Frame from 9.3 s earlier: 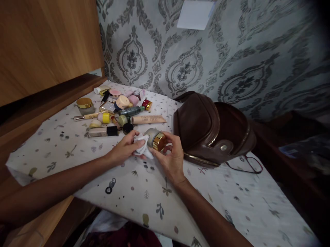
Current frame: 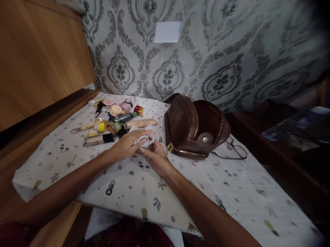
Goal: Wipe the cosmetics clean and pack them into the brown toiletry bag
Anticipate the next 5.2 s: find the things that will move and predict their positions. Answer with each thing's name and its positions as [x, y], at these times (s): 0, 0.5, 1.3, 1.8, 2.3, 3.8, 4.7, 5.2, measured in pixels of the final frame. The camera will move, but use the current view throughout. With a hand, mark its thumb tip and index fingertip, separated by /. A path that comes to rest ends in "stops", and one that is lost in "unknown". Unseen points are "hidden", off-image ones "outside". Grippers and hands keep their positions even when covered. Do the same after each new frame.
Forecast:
frosted jar with gold lid: [146, 144] [144, 140] [154, 140] [145, 139] [141, 141] [139, 145] [138, 144] [140, 148]
white wipe: [143, 139] [132, 136] [142, 136] [138, 143] [135, 150] [134, 143] [133, 145] [132, 146]
left hand: [146, 141]/[153, 133] [135, 134]/[138, 129] [144, 150]/[153, 140] [139, 140]/[143, 130] [145, 151]/[142, 131] [141, 145]/[143, 138] [137, 134]/[137, 142] [140, 136]/[142, 143]
right hand: [141, 148]/[143, 138] [148, 138]/[142, 137] [156, 133]/[150, 133] [150, 139]/[147, 136] [148, 139]/[140, 132] [142, 144]/[143, 145] [139, 149]/[142, 136] [139, 151]/[142, 134]

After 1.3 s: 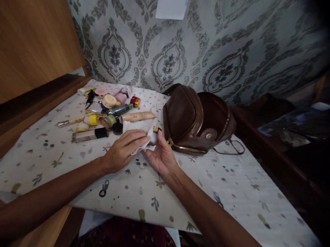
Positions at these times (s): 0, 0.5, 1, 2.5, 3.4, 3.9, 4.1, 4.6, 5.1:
frosted jar with gold lid: [153, 136] [143, 135] [138, 137] [136, 142] [135, 141] [137, 145] [136, 139] [133, 145] [133, 144]
white wipe: [140, 132] [134, 139] [132, 147] [130, 140] [129, 142] [128, 143] [128, 140] [125, 143] [125, 146]
left hand: [142, 148]/[153, 138] [136, 136]/[140, 125] [143, 148]/[139, 126] [138, 142]/[141, 134] [134, 129]/[133, 138] [138, 132]/[139, 139] [134, 127]/[132, 134] [137, 130]/[137, 139] [133, 128]/[140, 138]
right hand: [155, 128]/[148, 128] [149, 135]/[146, 132] [147, 136]/[138, 127] [140, 141]/[140, 141] [136, 146]/[139, 131] [137, 149]/[139, 129] [136, 146]/[138, 132] [135, 151]/[139, 133] [136, 150]/[137, 132]

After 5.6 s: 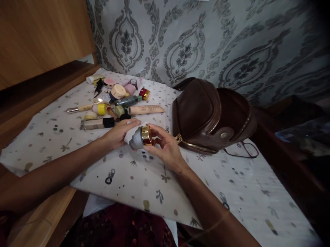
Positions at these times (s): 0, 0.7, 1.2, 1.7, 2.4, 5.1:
frosted jar with gold lid: [141, 137] [145, 131] [149, 135] [150, 136] [151, 136] hidden
white wipe: [131, 135] [134, 132] [134, 139] [138, 147] [144, 137] [150, 153]
left hand: [145, 122]/[141, 127] [139, 119]/[147, 122] [145, 122]/[142, 131] [148, 124]/[143, 135] [144, 136]/[154, 132] [154, 148]/[149, 148]
right hand: [143, 147]/[145, 125] [144, 141]/[151, 120] [140, 143]/[149, 125] [141, 143]/[149, 127] [147, 140]/[152, 125] [216, 122]/[221, 125]

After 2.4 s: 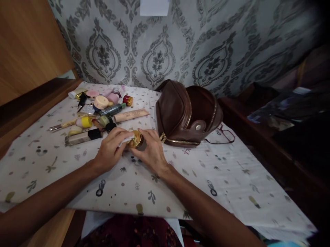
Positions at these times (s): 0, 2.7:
white wipe: [127, 142] [136, 157]
left hand: [127, 141]/[136, 136] [138, 151]/[135, 152]
right hand: [132, 144]/[135, 130] [189, 117]/[193, 119]

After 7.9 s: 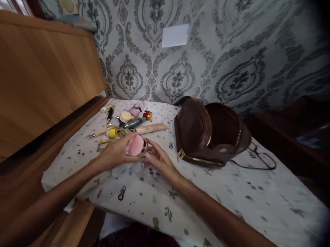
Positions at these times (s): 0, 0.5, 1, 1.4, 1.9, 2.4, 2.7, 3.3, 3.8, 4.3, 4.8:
white wipe: hidden [137, 166] [132, 152] [147, 157] [147, 161] [151, 158] [146, 155] [147, 168] [152, 156] [143, 152] [147, 159]
jar with pink lid: [137, 145] [151, 158] [150, 159] [155, 158] [154, 159] [155, 161] [153, 159] [152, 158] [153, 163] [156, 156] [161, 155]
left hand: [140, 155]/[138, 134] [134, 177]/[139, 165] [130, 155]/[138, 149] [140, 168]/[152, 156] [143, 161]/[149, 159] [150, 155]/[156, 154] [144, 154]/[149, 151] [142, 168]/[150, 166] [151, 153]/[155, 153] [147, 153]/[145, 154] [151, 159]/[151, 158]
right hand: [145, 154]/[144, 139] [153, 161]/[154, 147] [148, 169]/[151, 148] [148, 167]/[152, 148] [148, 170]/[153, 147] [148, 168]/[152, 151] [147, 169]/[153, 151] [149, 168]/[153, 148] [148, 170]/[151, 151] [150, 165]/[158, 148] [153, 161]/[162, 148]

